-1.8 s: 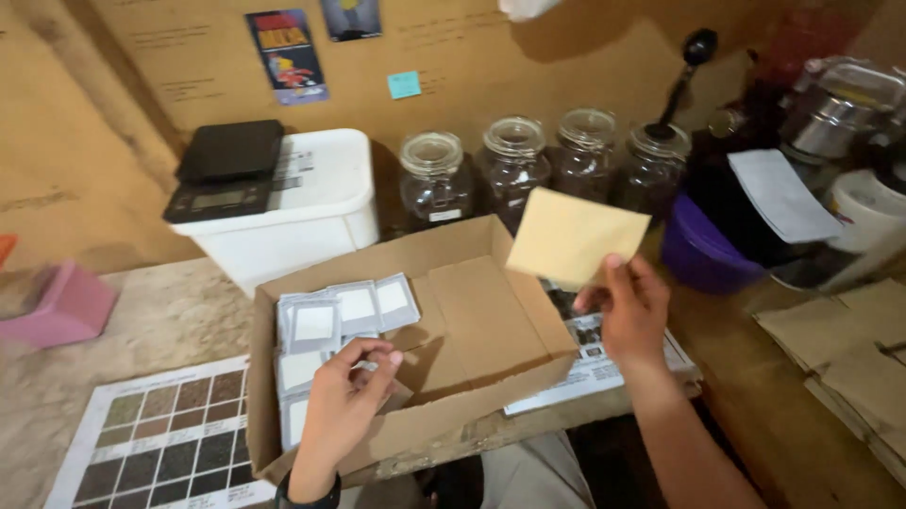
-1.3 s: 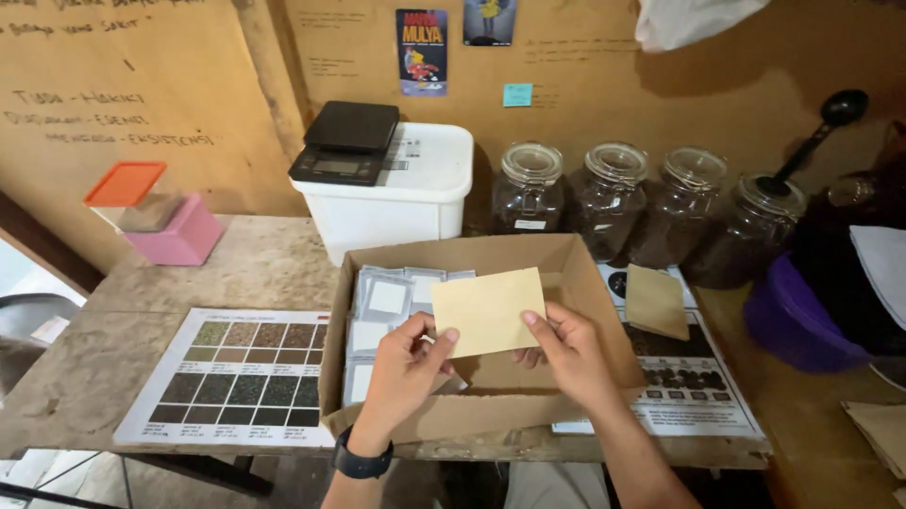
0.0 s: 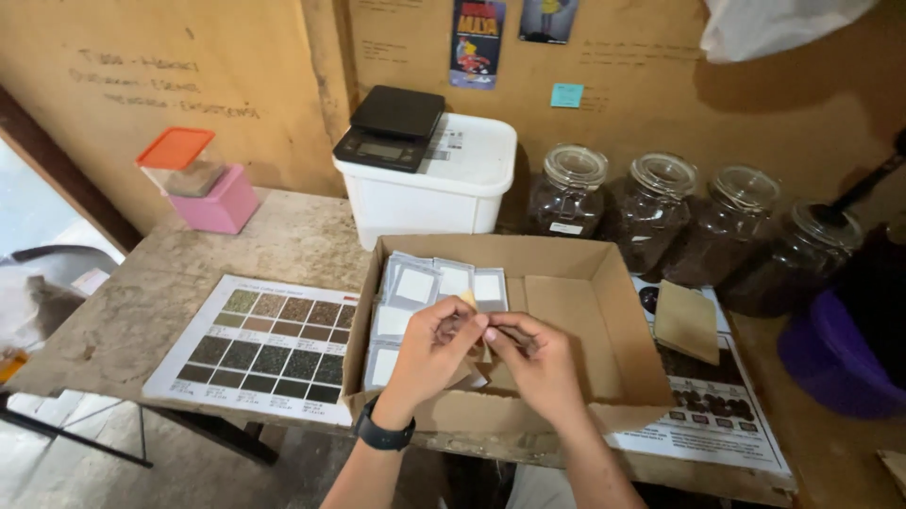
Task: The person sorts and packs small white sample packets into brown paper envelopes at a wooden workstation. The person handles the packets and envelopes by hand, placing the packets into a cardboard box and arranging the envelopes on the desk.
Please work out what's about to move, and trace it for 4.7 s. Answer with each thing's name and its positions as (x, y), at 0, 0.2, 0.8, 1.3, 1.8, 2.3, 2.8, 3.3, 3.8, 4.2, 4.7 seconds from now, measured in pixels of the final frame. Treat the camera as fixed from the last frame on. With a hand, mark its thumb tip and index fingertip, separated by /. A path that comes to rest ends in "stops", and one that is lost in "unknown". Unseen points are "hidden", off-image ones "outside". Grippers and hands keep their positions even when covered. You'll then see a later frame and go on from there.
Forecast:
brown paper envelope: (470, 311) (473, 306) (485, 325) (448, 309) (454, 318) (437, 320) (445, 317) (447, 316) (450, 317) (445, 314) (419, 301)
left hand: (486, 319)/(481, 329) (488, 318)/(487, 325) (486, 329)/(484, 338) (475, 322)/(473, 335) (420, 287)/(430, 275) (424, 309)/(416, 266) (441, 312)/(425, 256) (447, 319)/(426, 265) (442, 313)/(431, 267) (438, 299)/(422, 269) (380, 283)/(375, 280)
right hand: (490, 332)/(486, 316) (492, 336)/(491, 320) (507, 335)/(503, 334) (492, 333)/(488, 319) (480, 352)/(470, 348) (450, 370)/(451, 345) (443, 373)/(456, 348) (442, 372)/(456, 350) (440, 373)/(451, 333) (439, 375)/(443, 339) (497, 287)/(494, 280)

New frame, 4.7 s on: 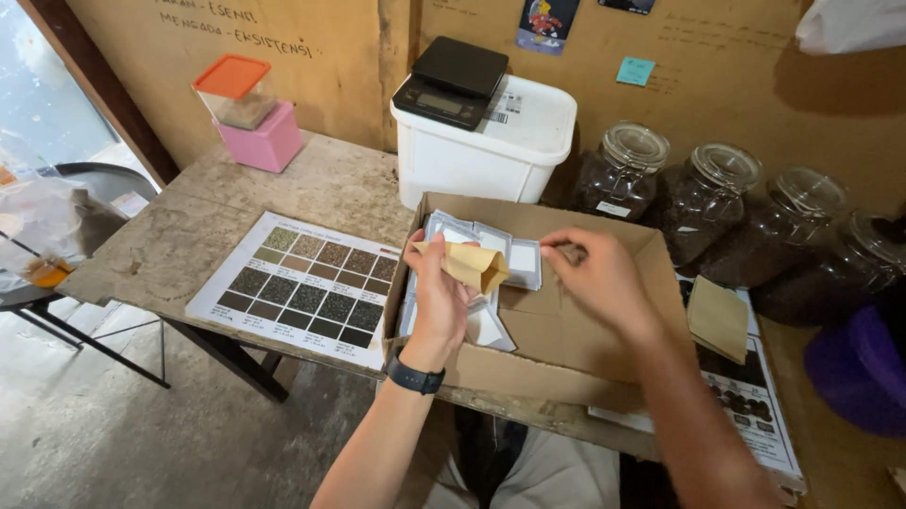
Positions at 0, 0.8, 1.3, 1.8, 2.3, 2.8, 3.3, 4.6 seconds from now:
small white sample packet: (522, 262) (527, 250) (529, 232) (538, 228) (532, 258) (539, 257) (543, 258) hidden
left hand: (430, 239)/(422, 236) (411, 244)/(413, 243) (416, 244)/(415, 243) (416, 243)/(415, 243) (418, 243)/(407, 243) (435, 242)/(407, 238) (435, 241)/(413, 237) (451, 243)/(439, 232)
right hand: (548, 258)/(545, 251) (495, 276)/(491, 263) (549, 221)/(544, 218) (541, 230)/(545, 216) (524, 271)/(540, 261) (523, 261)/(531, 258) (525, 253)/(527, 253) (506, 291)/(510, 283)

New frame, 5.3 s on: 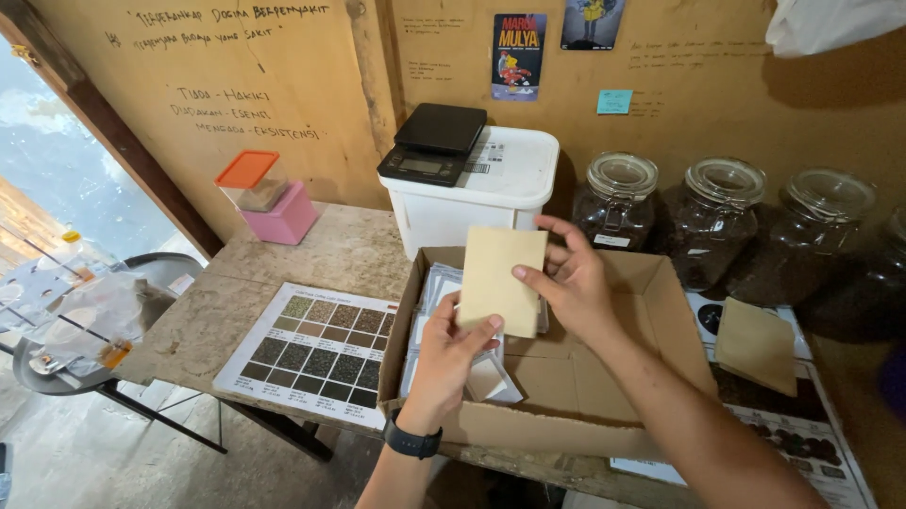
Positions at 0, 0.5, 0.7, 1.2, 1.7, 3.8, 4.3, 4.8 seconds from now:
brown paper envelope: (503, 280) (499, 322) (498, 324) (492, 298) (536, 236) outside outside hidden
left hand: (505, 320)/(487, 291) (487, 301)/(491, 325) (470, 301)/(484, 332) (491, 311)/(494, 319) (499, 329)/(499, 329) unknown
right hand: (514, 274)/(538, 218) (494, 297)/(492, 302) (496, 289)/(493, 303) (499, 299)/(501, 303) (538, 255)/(542, 253) outside outside (749, 378)/(764, 350)

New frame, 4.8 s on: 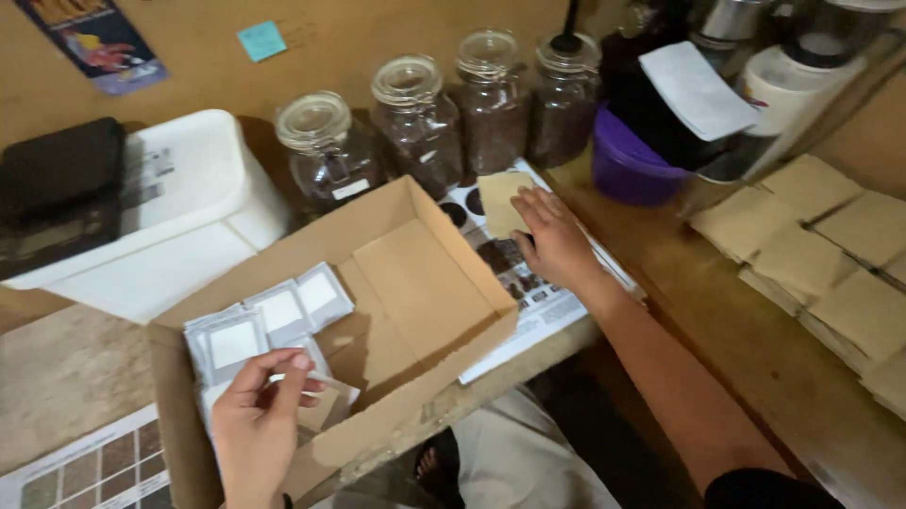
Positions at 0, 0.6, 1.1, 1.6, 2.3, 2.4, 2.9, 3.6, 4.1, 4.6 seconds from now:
brown paper envelope: (504, 201) (511, 201) (541, 206) (351, 338) (270, 351) (270, 349) (276, 361) (246, 364) (258, 386) (236, 409)
left hand: (301, 359)/(303, 359) (301, 356)/(306, 355) (308, 363)/(315, 361) (311, 373)/(318, 375) (278, 365)/(288, 367) (280, 365)/(292, 367) (293, 372)/(302, 382) (287, 381)/(288, 389) (169, 396)/(209, 357) (177, 405)/(181, 363)
right hand: (517, 233)/(515, 204) (535, 239)/(513, 229) (581, 203)/(586, 192) (381, 309)/(373, 288) (317, 369)/(304, 356) (321, 369)/(309, 355) (318, 377)/(309, 361) (324, 378)/(300, 373) (302, 397)/(284, 407) (280, 430)/(264, 427)

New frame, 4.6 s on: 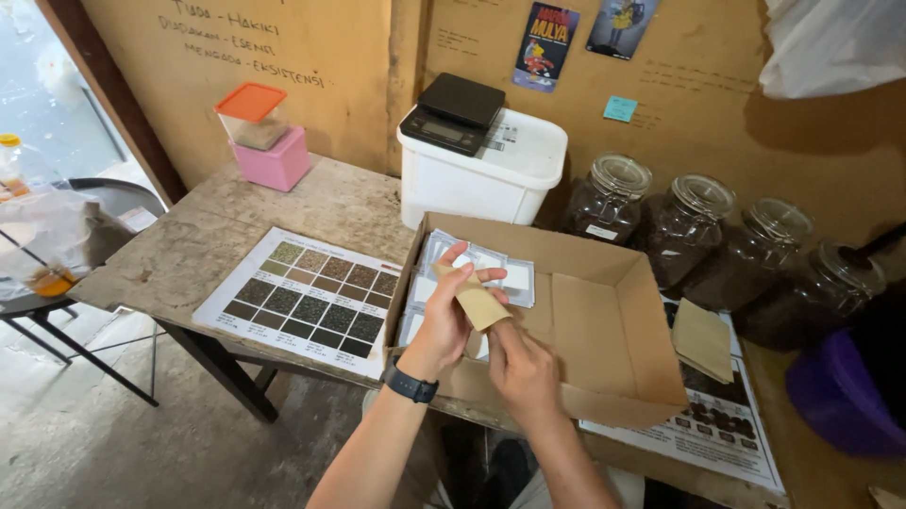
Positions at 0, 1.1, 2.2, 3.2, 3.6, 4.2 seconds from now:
brown paper envelope: (474, 297) (463, 284) (439, 275) stops
small white sample packet: (488, 348) (488, 348) (488, 348) (492, 324) (517, 308) (497, 314)
left hand: (469, 265)/(469, 246) (477, 281)/(468, 231) (444, 252)/(425, 240) (439, 250)/(422, 243) (432, 248)/(419, 244) (432, 250)/(424, 242)
right hand: (496, 331)/(489, 320) (473, 345)/(470, 310) (511, 317)/(497, 303) (507, 325)/(506, 308) (524, 294)/(520, 289) (504, 307)/(498, 297)

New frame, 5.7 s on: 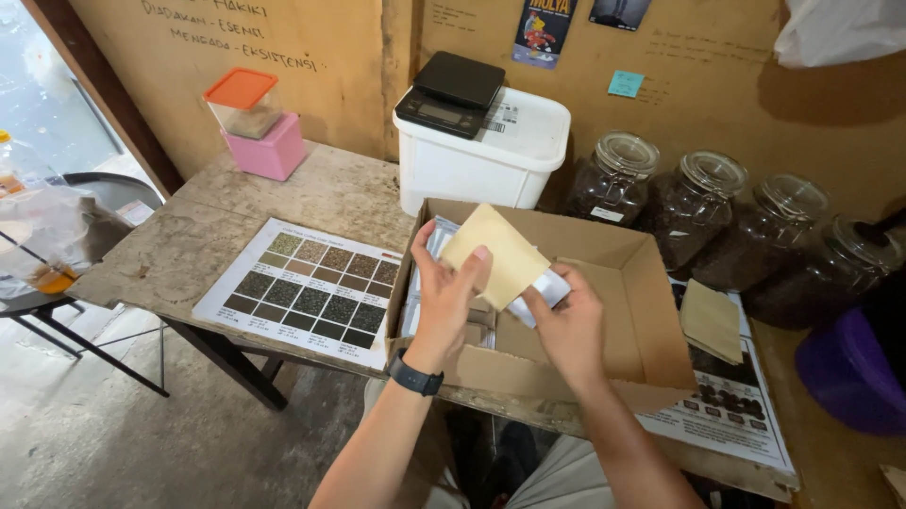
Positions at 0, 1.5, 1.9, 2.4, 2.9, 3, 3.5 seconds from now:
brown paper envelope: (494, 256) (448, 275) (448, 267) (447, 272) (504, 275) (520, 281) (550, 329)
small white sample packet: (539, 293) (470, 303) hidden hidden hidden hidden hidden
left hand: (479, 252)/(431, 224) (440, 246)/(449, 240) (458, 252)/(478, 243) (450, 253)/(477, 241) (478, 265)/(500, 253) (518, 291)/(517, 270) (561, 354)/(560, 330)
right hand: (528, 289)/(536, 278) (475, 322)/(475, 297) (474, 326)/(470, 294) (475, 314)/(471, 302) (523, 311)/(521, 296) (550, 307)/(560, 294) (577, 334)/(600, 305)

